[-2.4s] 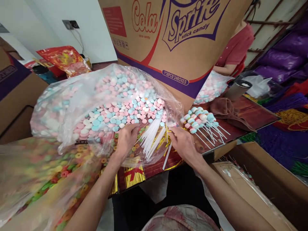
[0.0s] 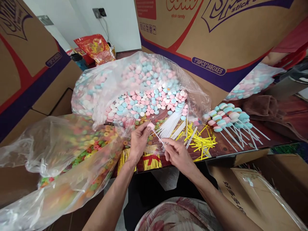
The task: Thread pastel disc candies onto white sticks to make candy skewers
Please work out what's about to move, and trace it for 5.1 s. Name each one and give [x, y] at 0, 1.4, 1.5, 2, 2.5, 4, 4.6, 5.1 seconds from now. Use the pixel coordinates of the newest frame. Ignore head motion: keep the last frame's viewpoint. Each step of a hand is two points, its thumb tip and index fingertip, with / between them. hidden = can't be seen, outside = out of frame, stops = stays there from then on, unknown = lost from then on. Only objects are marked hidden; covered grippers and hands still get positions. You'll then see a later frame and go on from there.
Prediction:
white stick: [158, 137] [162, 140] [163, 142] [162, 142] [160, 143] [165, 141] stops
pink disc candy: [151, 126] [160, 137] [161, 138] [159, 140] [158, 140] [163, 137] stops
left hand: [152, 126]/[152, 122] [151, 130]/[156, 126] [147, 124]/[151, 121] [152, 120]/[152, 120] [155, 131]/[154, 128] [150, 111]/[155, 112] [155, 108]/[157, 109] [154, 113]/[160, 111]
right hand: [164, 144]/[157, 141] [161, 139]/[162, 147] [162, 140]/[162, 149] [161, 142]/[162, 150] [161, 143]/[163, 153] [163, 139]/[165, 147] stops

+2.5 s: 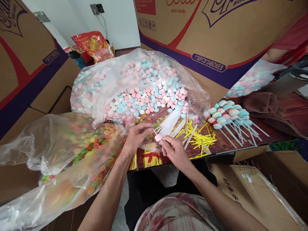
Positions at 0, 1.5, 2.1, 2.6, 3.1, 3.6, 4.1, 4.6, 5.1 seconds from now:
blue disc candy: hidden hidden hidden hidden [154, 120] [150, 122] [151, 124] [156, 128] [156, 128]
left hand: [155, 128]/[154, 126] [150, 109]/[155, 109] [155, 106]/[157, 106] [154, 111]/[160, 109] [155, 121]/[154, 116] [153, 122]/[151, 118] [153, 126]/[152, 121] [154, 130]/[157, 125] [158, 134]/[162, 131]

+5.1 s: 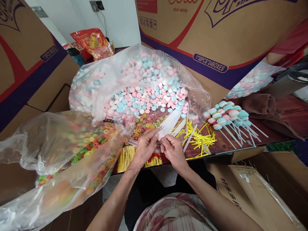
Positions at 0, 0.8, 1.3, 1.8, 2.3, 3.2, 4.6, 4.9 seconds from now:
blue disc candy: [156, 127] [157, 127] [156, 129] [154, 129] [155, 129] [157, 128] [155, 137] [161, 132]
left hand: [158, 134]/[163, 131] [152, 118]/[153, 118] [153, 123]/[150, 121] [150, 124]/[148, 122] [150, 122]/[148, 121] [154, 118]/[154, 118] [155, 132]/[152, 128] [156, 117]/[155, 119]
right hand: [161, 137]/[163, 148] [163, 140]/[159, 143] [162, 140]/[158, 144] [162, 141]/[158, 145] [162, 142]/[158, 145] [163, 140]/[159, 144] [162, 144]/[162, 153] [166, 140]/[167, 152]

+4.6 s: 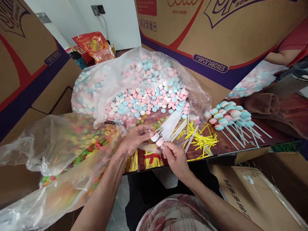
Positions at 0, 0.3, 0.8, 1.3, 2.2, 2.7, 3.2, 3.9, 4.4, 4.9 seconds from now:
white stick: [163, 146] [167, 143] [167, 142] [168, 143] [167, 143] [168, 142] [168, 141] [170, 142] [168, 142] [166, 142]
pink disc candy: [160, 142] [165, 138] [165, 137] [165, 138] [165, 138] [166, 138] [167, 137] [168, 138] [167, 138] [163, 138]
blue disc candy: [156, 138] [162, 133] [162, 132] [162, 132] [161, 132] [163, 131] [164, 131] [165, 130] [164, 130] [160, 131]
left hand: [156, 133]/[153, 129] [156, 119]/[156, 120] [147, 116]/[151, 115] [124, 123]/[128, 121] [149, 132]/[154, 130] [155, 113]/[158, 116] [163, 110]/[164, 107] [166, 110]/[166, 109] [154, 118]/[158, 114] [154, 118]/[154, 113]
right hand: [163, 145]/[163, 154] [167, 142]/[168, 153] [167, 141]/[168, 152] [167, 142]/[168, 153] [166, 142]/[167, 153] [167, 141]/[168, 152] [169, 141]/[168, 151] [170, 141]/[169, 151] [168, 142]/[168, 152] [166, 141]/[166, 152]

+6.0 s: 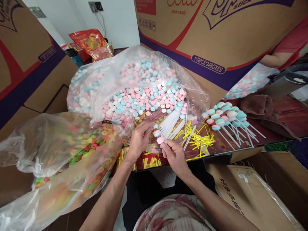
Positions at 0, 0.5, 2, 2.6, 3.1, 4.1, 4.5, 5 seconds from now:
white stick: hidden hidden hidden hidden hidden [167, 128] [164, 130] [161, 135]
blue disc candy: hidden hidden hidden hidden hidden [162, 121] [157, 123] [156, 129]
left hand: [153, 127]/[157, 126] [157, 130]/[160, 129] [154, 111]/[155, 112] [154, 111]/[155, 107] [151, 108]/[154, 108] [164, 123]/[161, 118] [161, 124]/[158, 120] [156, 131]/[157, 127]
right hand: [162, 143]/[164, 153] [163, 141]/[165, 151] [194, 125]/[189, 122] [174, 123]/[171, 124] [178, 124]/[178, 115] [169, 130]/[166, 131] [168, 134]/[166, 140] [164, 138]/[167, 146]

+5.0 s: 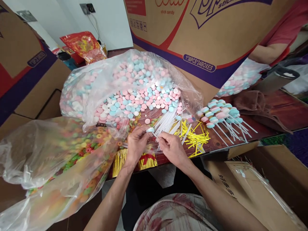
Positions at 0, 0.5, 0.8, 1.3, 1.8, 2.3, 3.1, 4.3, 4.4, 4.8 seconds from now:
white stick: [156, 136] [155, 139] [160, 139] [160, 139] [157, 140] [154, 144] [158, 140] stops
blue disc candy: [151, 130] [151, 136] [157, 135] [158, 135] [153, 137] [150, 142] [157, 136] stops
orange ring candy: hidden hidden hidden hidden [145, 133] [146, 141] [155, 132] stops
pink disc candy: [147, 121] [147, 121] [147, 121] [147, 121] [147, 121] [147, 121] hidden [148, 127] [147, 128] [145, 125]
left hand: [151, 132]/[151, 128] [146, 136]/[151, 131] [143, 132]/[149, 130] [144, 136]/[150, 134] [146, 133]/[145, 131] [148, 141]/[147, 138] [145, 121]/[150, 121] [150, 126]/[148, 128] [148, 128]/[145, 130] [147, 126]/[146, 127]
right hand: [159, 138]/[162, 146] [155, 138]/[157, 148] [159, 139]/[160, 146] [160, 139]/[160, 146] [158, 142]/[153, 143] [157, 145]/[157, 152] [158, 138]/[158, 146] stops

